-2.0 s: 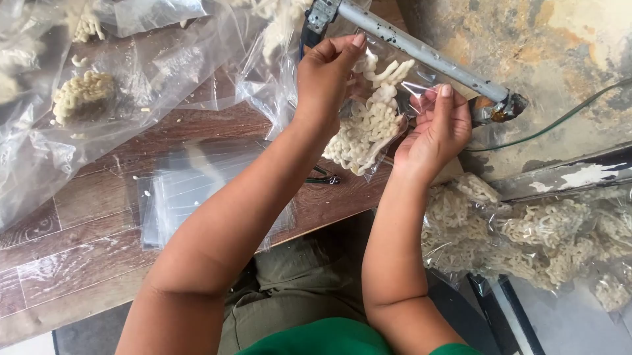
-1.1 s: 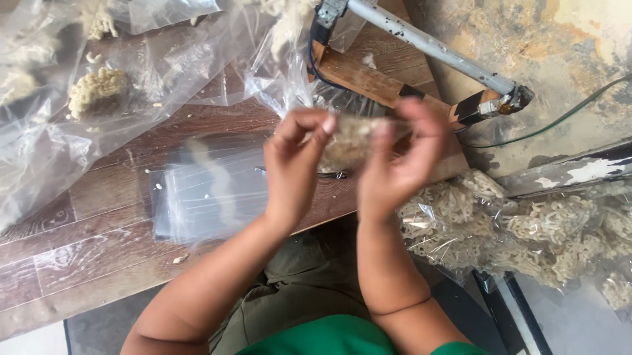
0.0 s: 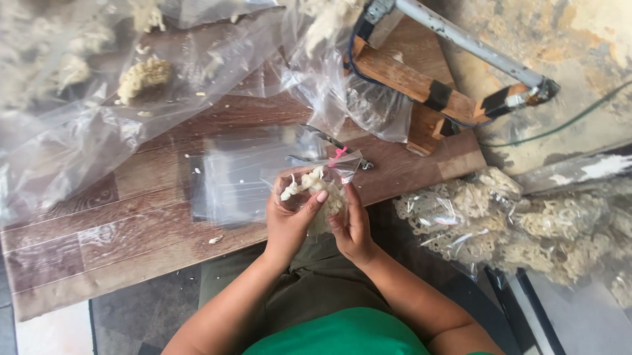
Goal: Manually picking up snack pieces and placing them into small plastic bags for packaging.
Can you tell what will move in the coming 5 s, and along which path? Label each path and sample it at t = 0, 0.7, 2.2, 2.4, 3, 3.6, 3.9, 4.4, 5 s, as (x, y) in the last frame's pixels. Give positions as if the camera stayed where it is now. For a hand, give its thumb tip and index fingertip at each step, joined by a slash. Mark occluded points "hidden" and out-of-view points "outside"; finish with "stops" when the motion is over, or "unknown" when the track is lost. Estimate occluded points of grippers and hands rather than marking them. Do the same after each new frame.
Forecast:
clear bag of snacks: (316, 192) (505, 200) hidden hidden hidden hidden hidden hidden hidden
metal tongs with pink band: (334, 154) (334, 154) (292, 151) (285, 126) (270, 138) (270, 138) (270, 138) (266, 138) (181, 77)
small clear plastic bag: hidden hidden hidden hidden (252, 222) (259, 214) (249, 229) (130, 193) (157, 176)
left hand: (328, 193)/(308, 171) (357, 206)/(354, 185) (240, 172)/(232, 170) (225, 171)/(218, 159) (222, 208)/(229, 221) (238, 217)/(240, 227) (266, 237)/(248, 238) (170, 205)/(164, 187) (189, 191)/(185, 172)
right hand: (330, 221)/(345, 183) (490, 196)/(520, 190) (287, 167)/(302, 127) (282, 144)/(296, 106) (267, 197)/(275, 202) (265, 215)/(275, 193) (249, 240)/(257, 220) (272, 156)/(270, 116) (199, 87)/(167, 46)

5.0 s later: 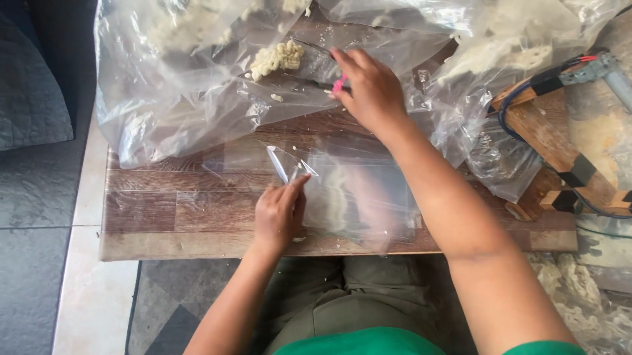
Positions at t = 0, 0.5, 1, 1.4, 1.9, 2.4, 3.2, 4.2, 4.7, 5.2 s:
metal tongs with pink band: (331, 79) (235, 35) (393, 141) (387, 205) (348, 219) (398, 230) (384, 217) (396, 217) (374, 225) (378, 207)
small clear plastic bag: (276, 166) (289, 163) (291, 168) (294, 172) (296, 180) (298, 183) (267, 205) (305, 187) (303, 190) (320, 194)
large curly white snack piece: hidden (210, 42) (353, 111) (363, 168) (346, 170) (366, 192) (352, 175) (343, 179) (309, 192) (319, 192)
left hand: (297, 188)/(304, 171) (298, 187)/(307, 171) (303, 188)/(309, 175) (312, 186)/(320, 176) (318, 187)/(322, 168) (320, 189)/(326, 180) (324, 190)/(328, 176) (307, 179)/(313, 165) (354, 211)/(365, 190) (335, 230)/(334, 192)
right hand: (339, 92)/(333, 47) (252, 32)/(237, 16) (390, 159)/(389, 129) (393, 221)/(387, 202) (344, 228)/(345, 215) (403, 240)/(396, 226) (386, 232)/(386, 219) (401, 236)/(400, 210) (376, 240)/(375, 221) (380, 223)/(380, 211)

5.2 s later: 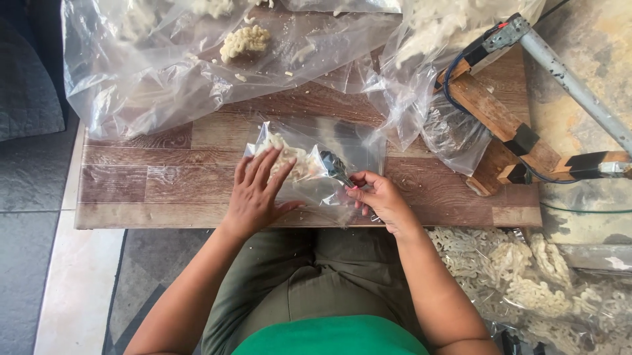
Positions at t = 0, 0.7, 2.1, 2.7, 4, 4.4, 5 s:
metal tongs with pink band: (344, 177) (351, 110) (296, 46) (274, 21) (368, 132) (402, 147) (422, 276)
small clear plastic bag: (284, 161) (200, 128) (250, 166) (257, 176) (251, 183) (259, 182) (266, 187)
large curly white snack piece: (283, 159) (200, 128) (258, 176) (263, 185) (248, 193) (254, 190) (260, 196)
round curly white snack piece: (244, 42) (244, 42) (244, 42) (244, 42) (311, 127) (399, 236) hidden
small curly white snack piece: hidden outside outside outside (241, 52) stops
left hand: (302, 198)/(295, 157) (205, 135)/(192, 117) (248, 174)/(242, 151) (256, 187)/(247, 157) (256, 188)/(262, 174) (259, 181)/(260, 181) (257, 191)/(267, 177)
right hand: (346, 192)/(347, 181) (353, 136)/(359, 104) (300, 68)/(313, 46) (276, 36)/(282, 22) (378, 148)/(376, 131) (407, 165)/(409, 143) (425, 286)/(426, 278)

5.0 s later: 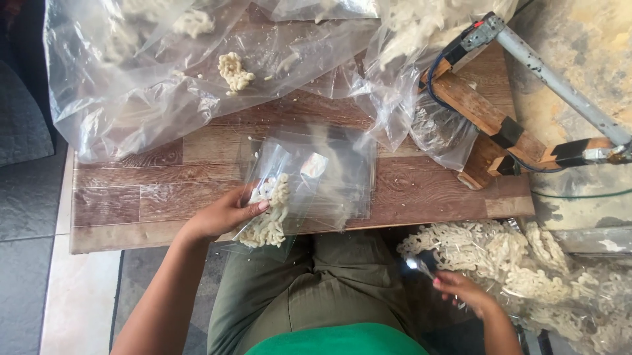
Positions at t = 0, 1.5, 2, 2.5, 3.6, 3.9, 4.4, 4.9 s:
metal tongs with pink band: (431, 274) (415, 181) (408, 193) (426, 173) (392, 173) (407, 163) (349, 146) (426, 192)
small clear plastic bag: (272, 202) (332, 209) (339, 208) (348, 199) (346, 190) (340, 183) (290, 159) (295, 166)
large curly white snack piece: (267, 212) (323, 214) (329, 215) (336, 211) (334, 194) (329, 191) (292, 177) (296, 183)
round curly white snack piece: hidden (395, 148) (393, 160) (406, 139) (362, 167) (358, 172) (291, 145) (296, 151)
left hand: (264, 207)/(271, 192) (326, 231)/(332, 193) (345, 216)/(346, 191) (343, 219)/(347, 191) (339, 210)/(335, 171) (331, 207)/(327, 170) (284, 159)/(284, 148) (284, 165)/(285, 153)
right hand: (434, 284)/(434, 275) (422, 198)/(420, 181) (413, 212)/(413, 190) (434, 193)/(434, 168) (406, 183)/(397, 161) (422, 178)/(415, 147) (362, 157)/(362, 130) (439, 209)/(435, 179)

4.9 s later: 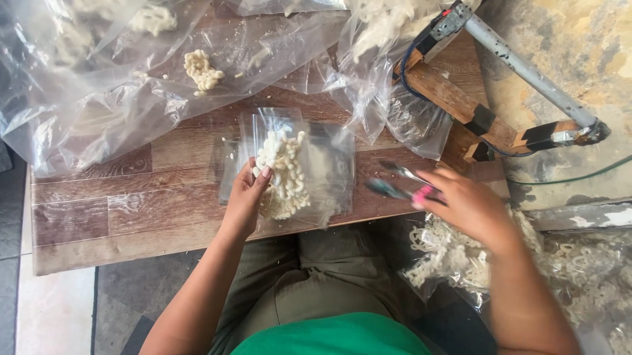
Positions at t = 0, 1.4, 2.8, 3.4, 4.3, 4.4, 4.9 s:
metal tongs with pink band: (411, 189) (348, 146) stops
small clear plastic bag: (280, 170) (348, 185) (450, 137) (471, 126) (420, 160) (390, 169) (322, 180)
large curly white snack piece: (282, 187) (343, 190) (442, 139) (455, 136) (374, 167) (365, 170) (322, 187)
round curly white snack piece: (281, 155) (360, 178) (459, 131) (490, 113) (385, 148) (374, 152) (321, 170)
left hand: (269, 169)/(270, 157) (332, 149)/(344, 141) (451, 103)/(446, 108) (492, 66)/(488, 70) (426, 146)/(424, 142) (391, 146)/(391, 144) (266, 156)/(277, 140)
right hand: (424, 205)/(419, 177) (394, 159)/(396, 159) (505, 140)/(508, 145) (563, 124)/(558, 122) (448, 135)/(459, 125) (414, 132)/(410, 143) (341, 195)/(360, 152)

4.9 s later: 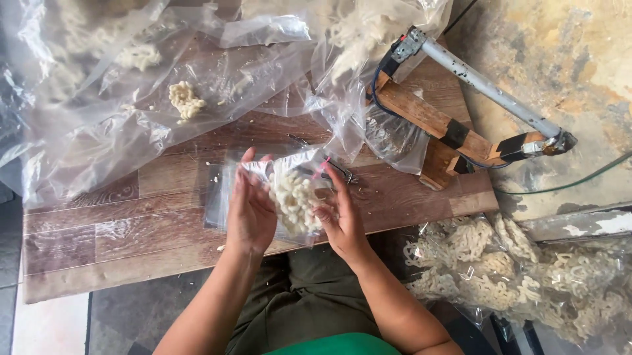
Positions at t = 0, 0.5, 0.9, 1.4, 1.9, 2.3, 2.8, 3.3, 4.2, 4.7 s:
metal tongs with pink band: (328, 164) (328, 164) (328, 164) (328, 164) (328, 164) (328, 164) (328, 164) (328, 164) (299, 155) (308, 148)
small clear plastic bag: (293, 195) (303, 214) (312, 213) (489, 258) (471, 250) hidden hidden hidden hidden hidden
large curly white snack piece: (294, 202) (303, 217) (312, 215) (482, 261) (468, 252) hidden hidden hidden hidden hidden
round curly white snack piece: (291, 185) (299, 207) (309, 208) (502, 252) hidden hidden hidden hidden hidden hidden
small clear plastic bag: hidden hidden hidden hidden hidden (283, 201) (275, 203) (262, 192) (170, 163) (189, 177)
left hand: (235, 176)/(248, 159) (308, 238)/(292, 189) (323, 227)/(298, 196) (353, 231)/(357, 198) (333, 225)/(342, 210) (278, 205)/(280, 179) (279, 205)/(275, 173) (208, 160)/(224, 194) (204, 176)/(210, 166) (221, 190)/(223, 184)
right hand: (311, 209)/(327, 166) (308, 241)/(323, 191) (322, 236)/(333, 194) (488, 257)/(525, 255) (465, 268)/(491, 255) (391, 210)/(394, 195) (306, 176)/(304, 174) (296, 172)/(296, 170) (307, 167)/(309, 133) (316, 167)/(308, 143)

